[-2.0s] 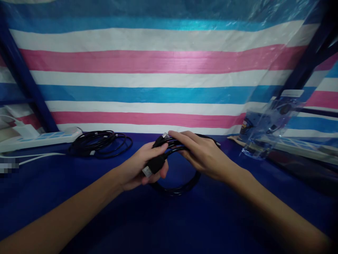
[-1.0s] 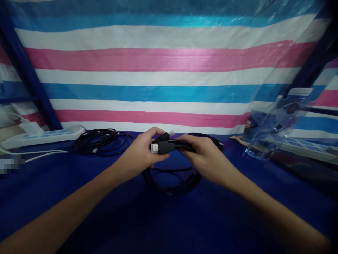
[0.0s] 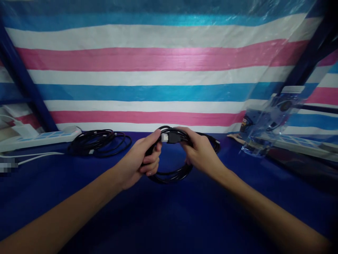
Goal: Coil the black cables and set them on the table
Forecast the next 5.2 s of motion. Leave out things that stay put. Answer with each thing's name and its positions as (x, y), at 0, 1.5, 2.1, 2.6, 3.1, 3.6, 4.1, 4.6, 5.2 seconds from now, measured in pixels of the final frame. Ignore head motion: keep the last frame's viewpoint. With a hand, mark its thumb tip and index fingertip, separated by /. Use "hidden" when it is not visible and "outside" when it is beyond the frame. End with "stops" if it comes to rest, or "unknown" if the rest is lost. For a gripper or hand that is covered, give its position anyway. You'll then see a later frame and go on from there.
black HDMI cable: (169, 155) (166, 168) (168, 156) (204, 129) (202, 140) stops
left hand: (158, 128)/(159, 149) (161, 133)/(165, 142) (154, 130)/(150, 155) unknown
right hand: (181, 141)/(173, 131) (180, 151)/(164, 141) (173, 142)/(174, 142) (207, 128)/(206, 128) (202, 137)/(201, 131) (201, 134)/(198, 134) (209, 128)/(206, 131) (204, 134)/(201, 136) (210, 126)/(207, 133)

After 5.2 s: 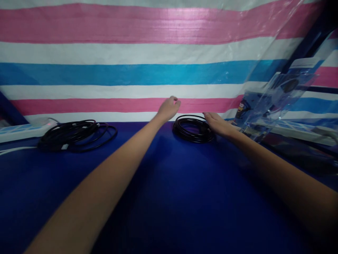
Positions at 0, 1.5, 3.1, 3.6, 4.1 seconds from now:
black HDMI cable: (76, 135) (136, 140) (138, 145) (135, 148) (141, 143)
black HDMI cable: hidden (105, 137) (66, 160) (72, 165) (77, 169)
left hand: (180, 101)/(180, 100) (143, 176)/(146, 161) (127, 141)/(140, 131) unknown
right hand: (205, 112)/(201, 119) (141, 119)/(139, 120) (134, 120)/(137, 123) (153, 127)/(149, 127) (133, 130)/(135, 140)

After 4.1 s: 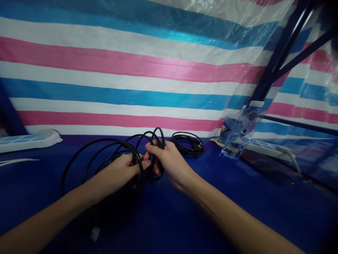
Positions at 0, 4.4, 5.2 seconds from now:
black HDMI cable: (143, 157) (146, 168) (160, 149)
black HDMI cable: (100, 176) (93, 147) (93, 147)
right hand: (146, 146)/(146, 154) (151, 165)/(147, 165) (177, 134)/(164, 142)

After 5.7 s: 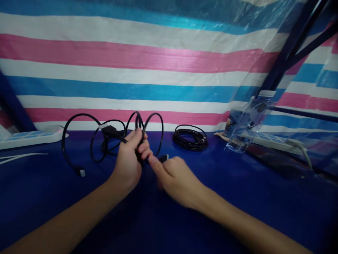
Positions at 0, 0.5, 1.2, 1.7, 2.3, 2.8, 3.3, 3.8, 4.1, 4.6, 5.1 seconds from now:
black HDMI cable: (142, 138) (152, 139) (162, 133) (164, 144) (164, 144) (167, 166) (168, 152) (167, 151) (166, 149) (182, 145) (160, 150)
left hand: (144, 129)/(148, 140) (139, 127)/(139, 155) (150, 130)/(154, 143) (154, 144)/(152, 145) (148, 129)/(154, 149) (161, 156)/(164, 165) (159, 134)/(153, 140) (164, 135)/(158, 145) (161, 136)/(155, 136) (187, 171)/(187, 163) (149, 128)/(138, 149)
right hand: (151, 154)/(157, 181) (171, 141)/(170, 140) (175, 135)/(175, 133) (173, 140)/(173, 141) (177, 133)/(176, 132) (185, 152)/(174, 136) (184, 143)/(176, 129) (174, 147)/(176, 152) (177, 136)/(176, 140) (189, 133)/(184, 133) (175, 142)/(170, 145)

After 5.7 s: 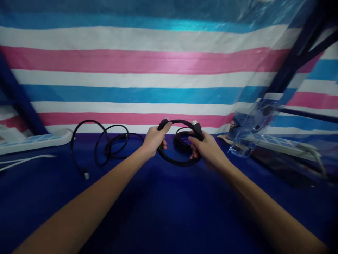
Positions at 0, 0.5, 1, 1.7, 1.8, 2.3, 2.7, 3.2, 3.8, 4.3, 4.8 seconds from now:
black HDMI cable: (180, 143) (195, 138) (192, 138) stops
black HDMI cable: (104, 145) (104, 145) (104, 145) (102, 138) (106, 141) (147, 129) (143, 141) (148, 145) (151, 175) (159, 163) (179, 135)
left hand: (172, 123)/(167, 136) (187, 131)/(183, 127) (176, 115)/(170, 107) (127, 148)/(123, 148) (133, 153)/(130, 150) (129, 88)/(125, 113) (123, 118)/(119, 137) (134, 126)/(128, 141) (159, 149)/(143, 171) (148, 136)/(150, 141) (171, 155)/(172, 144)
right hand: (189, 137)/(188, 133) (197, 132)/(199, 134) (208, 124)/(207, 121) (128, 138)/(133, 138) (129, 139)/(133, 140) (164, 138)/(170, 130) (170, 148)/(173, 140) (173, 140)/(172, 128) (168, 152)/(162, 129) (175, 136)/(183, 148) (196, 127)/(201, 141)

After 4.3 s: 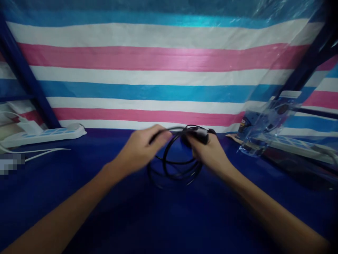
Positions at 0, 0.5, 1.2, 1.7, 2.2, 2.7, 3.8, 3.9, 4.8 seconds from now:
black HDMI cable: (175, 157) (193, 128) (168, 141) (170, 145) (174, 145) (171, 147) (166, 152) (167, 152) (170, 152)
left hand: (165, 130)/(164, 136) (188, 149)/(186, 139) (150, 125)/(148, 141) (155, 130)/(150, 144) (155, 126)/(158, 140) (159, 127)/(159, 141) (153, 131)/(143, 148) (151, 131)/(141, 149) (165, 136)/(158, 150)
right hand: (188, 131)/(196, 143) (209, 123)/(214, 138) (178, 139)/(178, 138) (178, 143)/(178, 141) (182, 138)/(184, 137) (181, 142)/(179, 140) (172, 153)/(174, 167) (172, 154)/(178, 171) (174, 142)/(188, 151)

